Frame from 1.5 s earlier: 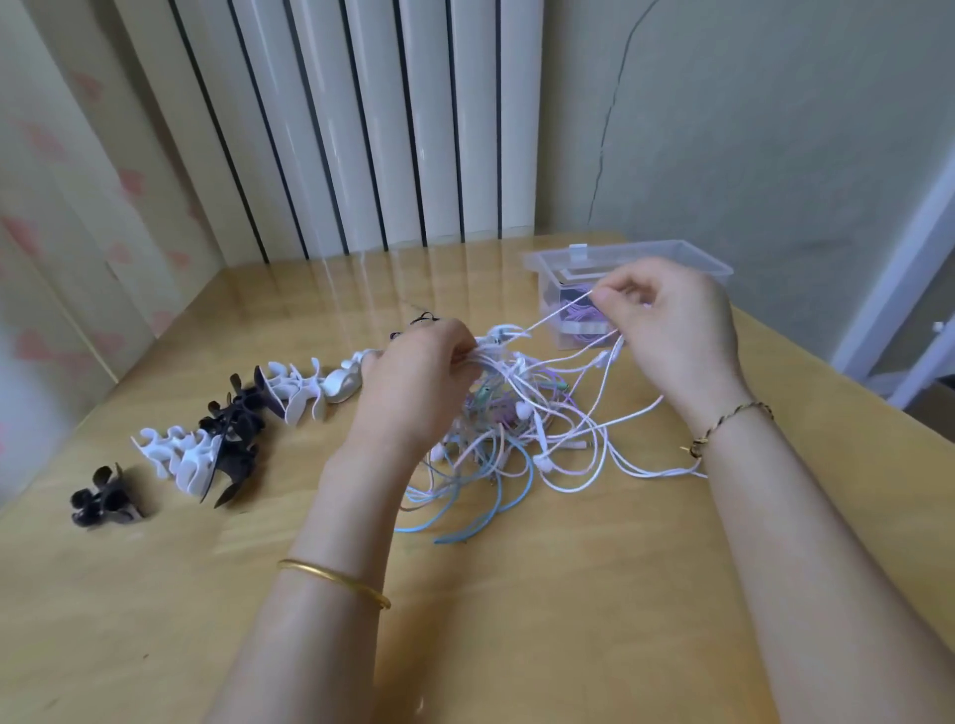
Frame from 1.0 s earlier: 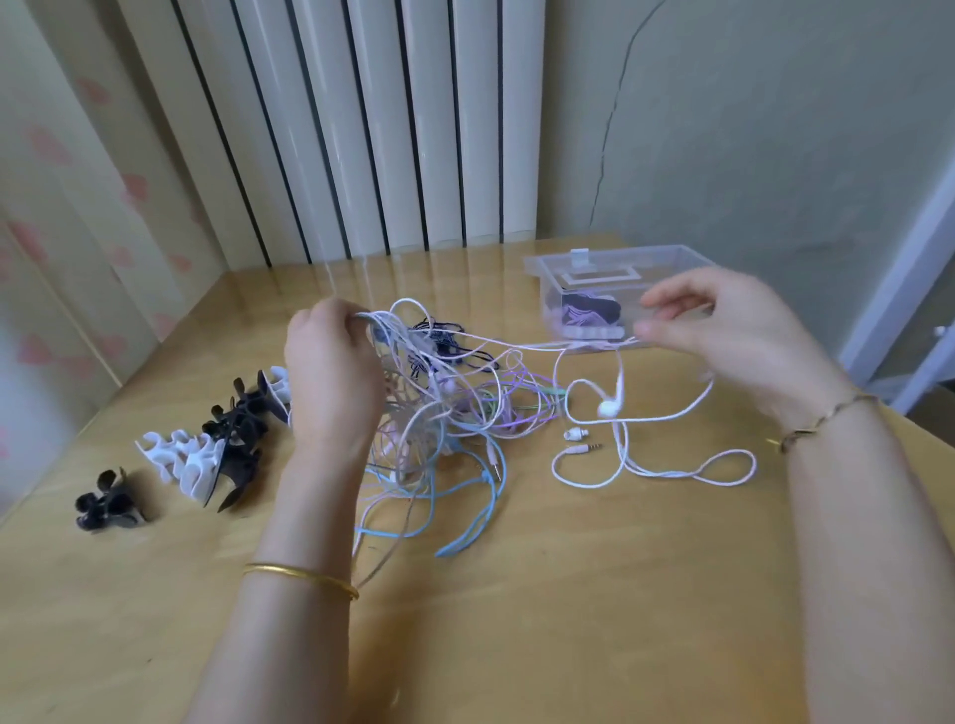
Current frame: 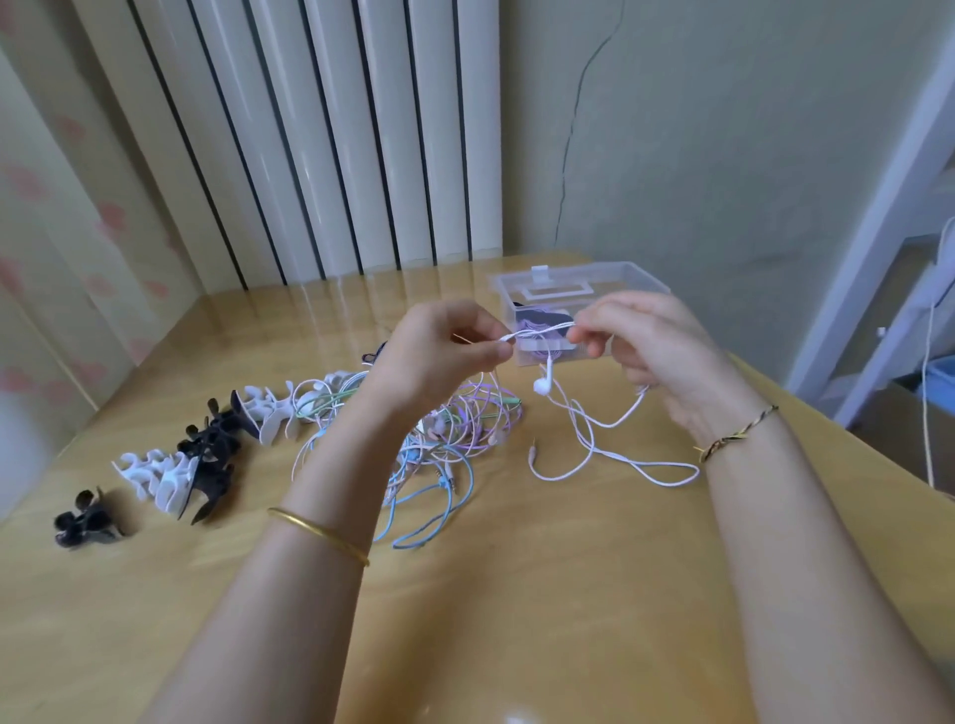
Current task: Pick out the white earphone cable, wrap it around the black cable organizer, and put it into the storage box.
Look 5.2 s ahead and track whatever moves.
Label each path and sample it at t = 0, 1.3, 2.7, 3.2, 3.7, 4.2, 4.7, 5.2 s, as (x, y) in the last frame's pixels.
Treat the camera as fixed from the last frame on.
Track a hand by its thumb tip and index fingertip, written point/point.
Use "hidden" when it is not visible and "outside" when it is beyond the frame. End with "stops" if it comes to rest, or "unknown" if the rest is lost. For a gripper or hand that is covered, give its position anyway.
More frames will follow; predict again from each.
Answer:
white earphone cable: (575, 396) (543, 420) (590, 417) (596, 420) (612, 437) (655, 440) (568, 469) (538, 466)
tangled bunch of colored cables: (433, 436) (433, 436) (424, 446) (415, 450) (444, 446) stops
left hand: (508, 348)/(506, 348) (403, 287)/(419, 289) (483, 418)/(464, 400) (484, 370)/(459, 398) (523, 414)/(528, 370) (553, 436)/(556, 435) (508, 363)/(513, 374) (449, 328)/(457, 310)
right hand: (573, 320)/(572, 343) (559, 398)/(556, 410) (656, 257)/(644, 260) (720, 294)/(716, 281) (695, 347)/(673, 345) (765, 356)/(734, 339) (541, 351)/(535, 377) (494, 386)/(486, 412)

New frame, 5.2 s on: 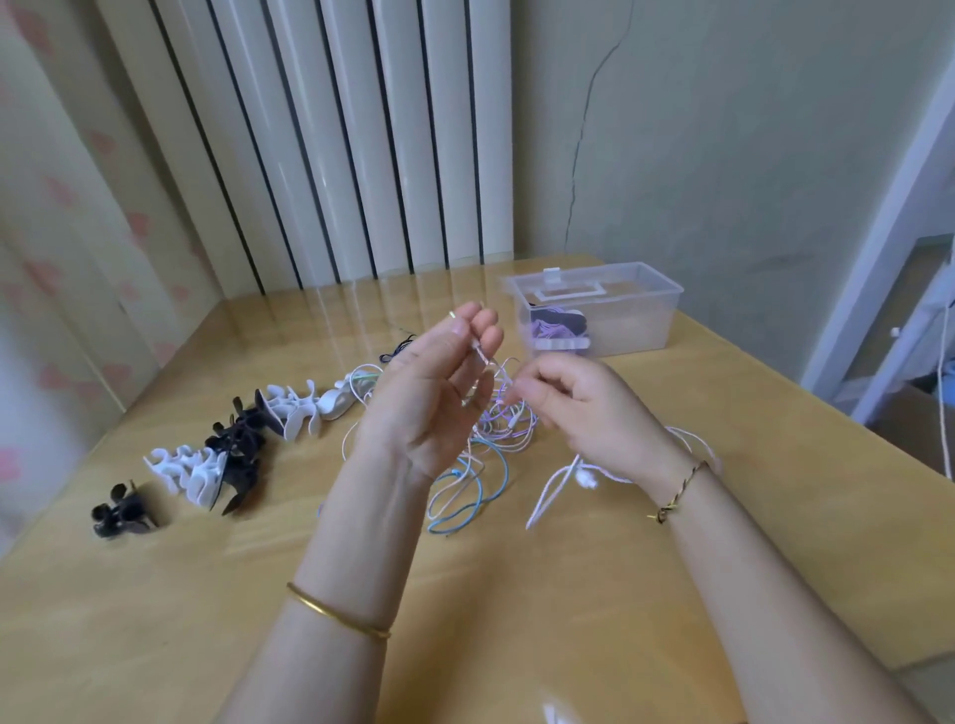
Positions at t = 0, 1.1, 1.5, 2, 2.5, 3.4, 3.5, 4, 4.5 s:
white earphone cable: (560, 455) (556, 408) (603, 415) (597, 407) (613, 370) (602, 451) (619, 458) (652, 425) (626, 444)
left hand: (473, 322)/(480, 305) (510, 311)/(530, 310) (525, 331)/(548, 361) (452, 275)/(477, 268) (433, 252)/(459, 243) (530, 287)/(546, 293) (563, 304)/(558, 337) (558, 330)/(557, 383) (568, 310)/(553, 349)
right hand: (515, 379)/(508, 403) (538, 390)/(558, 422) (556, 345)/(552, 359) (596, 396)/(578, 386) (730, 406)/(685, 396) (541, 386)/(536, 402) (567, 362)/(555, 358) (608, 319)/(601, 316) (588, 359)/(578, 368)

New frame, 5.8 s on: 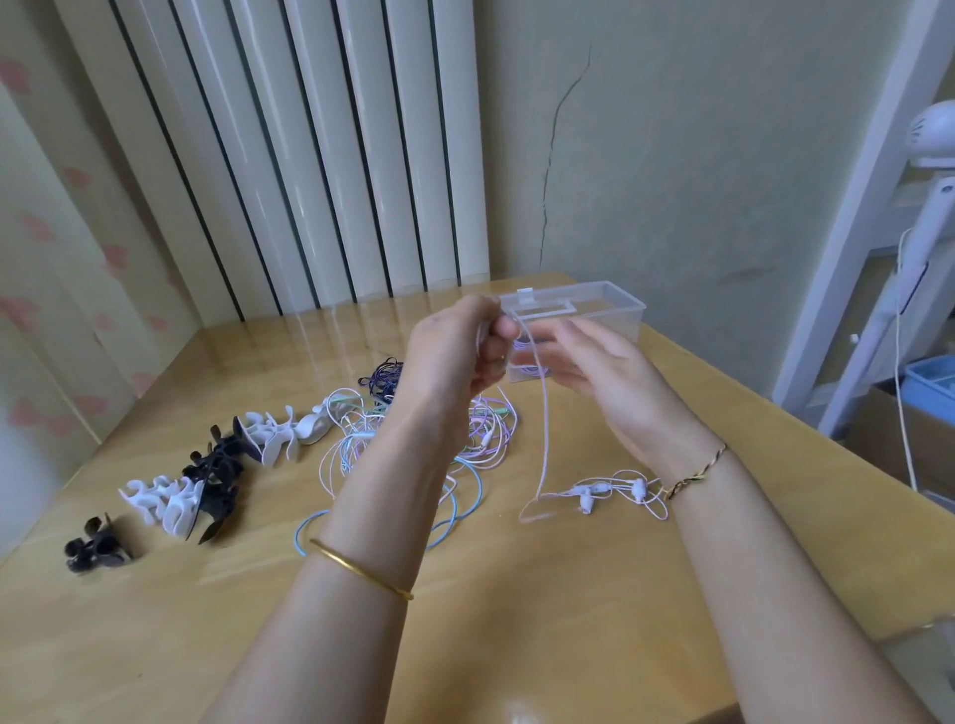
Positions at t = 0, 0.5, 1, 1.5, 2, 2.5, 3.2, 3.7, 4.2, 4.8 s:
white earphone cable: (546, 433) (519, 348) (523, 377) (560, 352) (537, 341) (535, 337) (501, 330) (507, 336) (517, 328) (506, 354)
left hand: (495, 305)/(510, 332) (517, 317)/(520, 360) (485, 313)/(507, 300) (453, 319)/(444, 348) (474, 290)/(454, 322) (513, 338)/(527, 376) (490, 368)/(498, 368) (424, 260)/(452, 293) (494, 306)/(511, 331) (488, 336)/(508, 374)
right hand: (548, 331)/(521, 336) (529, 378)/(526, 406) (531, 397)/(521, 415) (627, 375)/(605, 383) (610, 326)/(590, 325) (553, 319)/(537, 324) (542, 335)/(530, 363) (575, 389)/(562, 400) (544, 338)/(533, 355) (526, 345)/(516, 360)

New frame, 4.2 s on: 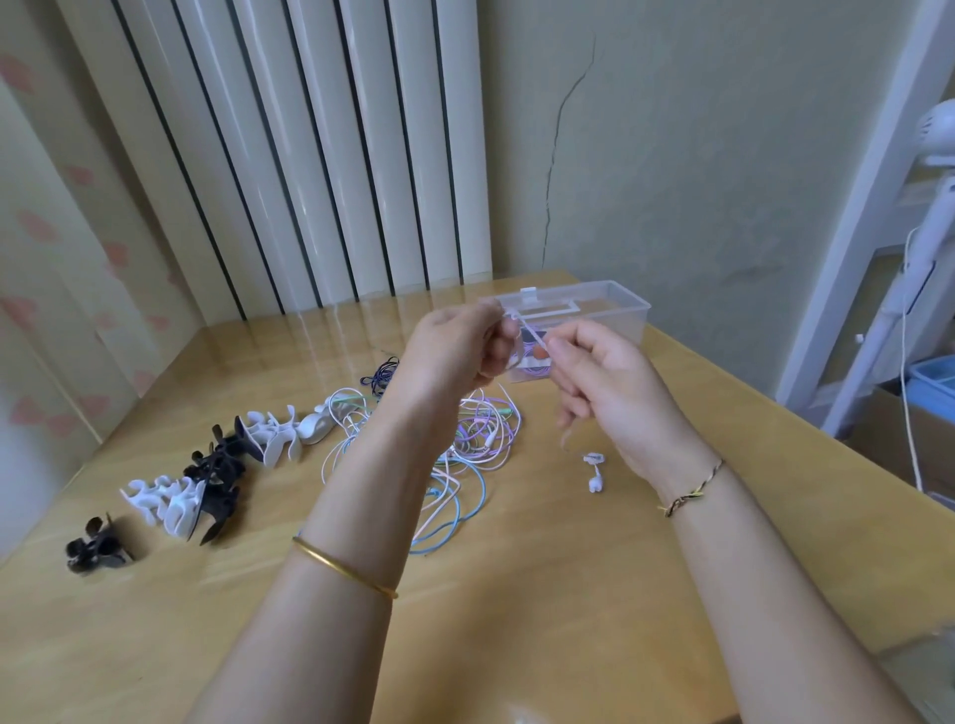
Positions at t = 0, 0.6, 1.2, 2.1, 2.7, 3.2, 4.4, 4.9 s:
white earphone cable: (522, 328) (510, 355) (423, 372) (301, 512) (294, 486) (277, 483) (338, 436) (340, 467)
black cable organizer clip: (218, 511) (218, 511) (218, 511) (218, 511) (218, 511) hidden (298, 527) (315, 548)
left hand: (499, 305)/(516, 331) (493, 337)/(512, 375) (421, 402)/(447, 394) (304, 505)/(330, 508) (279, 508)/(282, 472) (255, 515)/(260, 486) (248, 508)/(312, 471) (318, 516)/(260, 524)
right hand: (549, 338)/(538, 356) (530, 346)/(521, 360) (433, 389)/(442, 392) (268, 489)/(245, 490) (275, 455)/(293, 474) (232, 471)/(258, 483) (312, 384)/(328, 403) (304, 422)/(343, 439)

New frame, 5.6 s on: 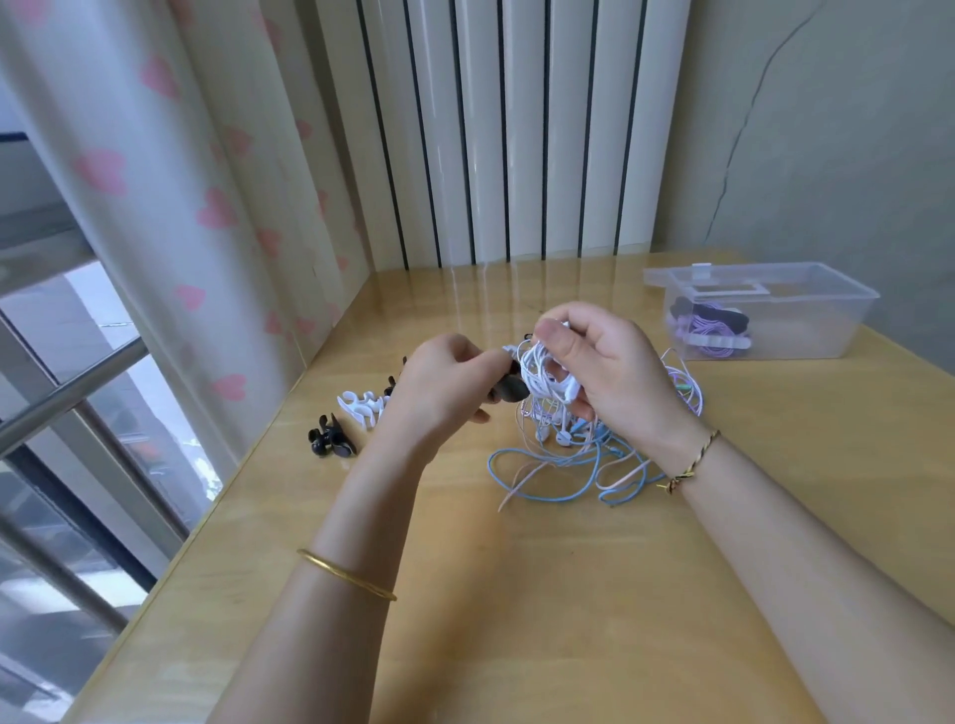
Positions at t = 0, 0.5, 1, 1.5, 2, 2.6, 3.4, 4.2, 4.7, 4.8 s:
white earphone cable: (549, 373) (571, 370) (582, 367) (602, 352) (608, 352) (607, 331) (601, 338) (603, 332) (599, 332) (602, 322)
black cable organizer clip: (507, 385) (538, 385) (555, 387) (594, 383) (610, 404) (599, 386) (601, 367) hidden hidden hidden
left hand: (503, 358)/(494, 374) (539, 366)/(535, 377) (560, 368)/(532, 362) (579, 366)/(576, 375) (629, 398)/(601, 364) (603, 353)/(615, 350) (594, 342)/(615, 321) (594, 336)/(610, 318) (593, 328)/(599, 320) (590, 322)/(601, 307)
right hand: (536, 319)/(537, 342) (552, 311)/(548, 341) (564, 311)/(566, 327) (605, 309)/(600, 322) (597, 320)/(595, 332) (604, 312)/(610, 316) (600, 348)/(591, 299) (615, 348)/(591, 306) (605, 347)/(599, 314) (604, 339)/(602, 306)

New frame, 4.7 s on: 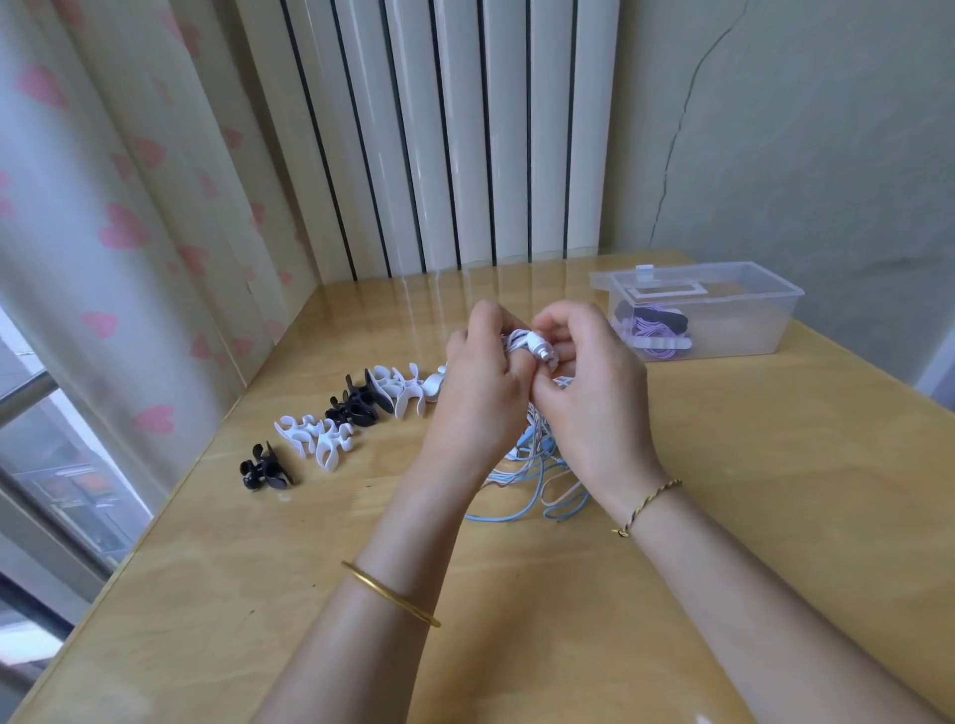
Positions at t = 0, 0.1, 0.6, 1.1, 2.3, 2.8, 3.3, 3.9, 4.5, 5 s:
white earphone cable: (531, 346) (533, 337) (529, 342) (538, 354) (536, 363) (534, 342) (541, 343) (541, 356) (542, 342) (545, 332)
black cable organizer clip: hidden hidden hidden (535, 401) (521, 405) (529, 396) (532, 397) (535, 394) (531, 376) (529, 378)
left hand: (525, 343)/(530, 335) (522, 337)/(530, 321) (522, 338)/(518, 328) (540, 354)/(534, 341) (550, 360)/(525, 370) (535, 340)/(519, 347) (543, 320)/(523, 341) (521, 330)/(518, 315) (537, 334)/(531, 345) (527, 331)/(535, 345)
right hand: (539, 362)/(529, 328) (537, 354)/(532, 321) (534, 354)/(522, 332) (549, 355)/(532, 335) (546, 378)/(532, 362) (549, 357)/(530, 348) (562, 354)/(538, 336) (545, 358)/(521, 339) (547, 341)/(541, 327) (552, 337)/(547, 314)

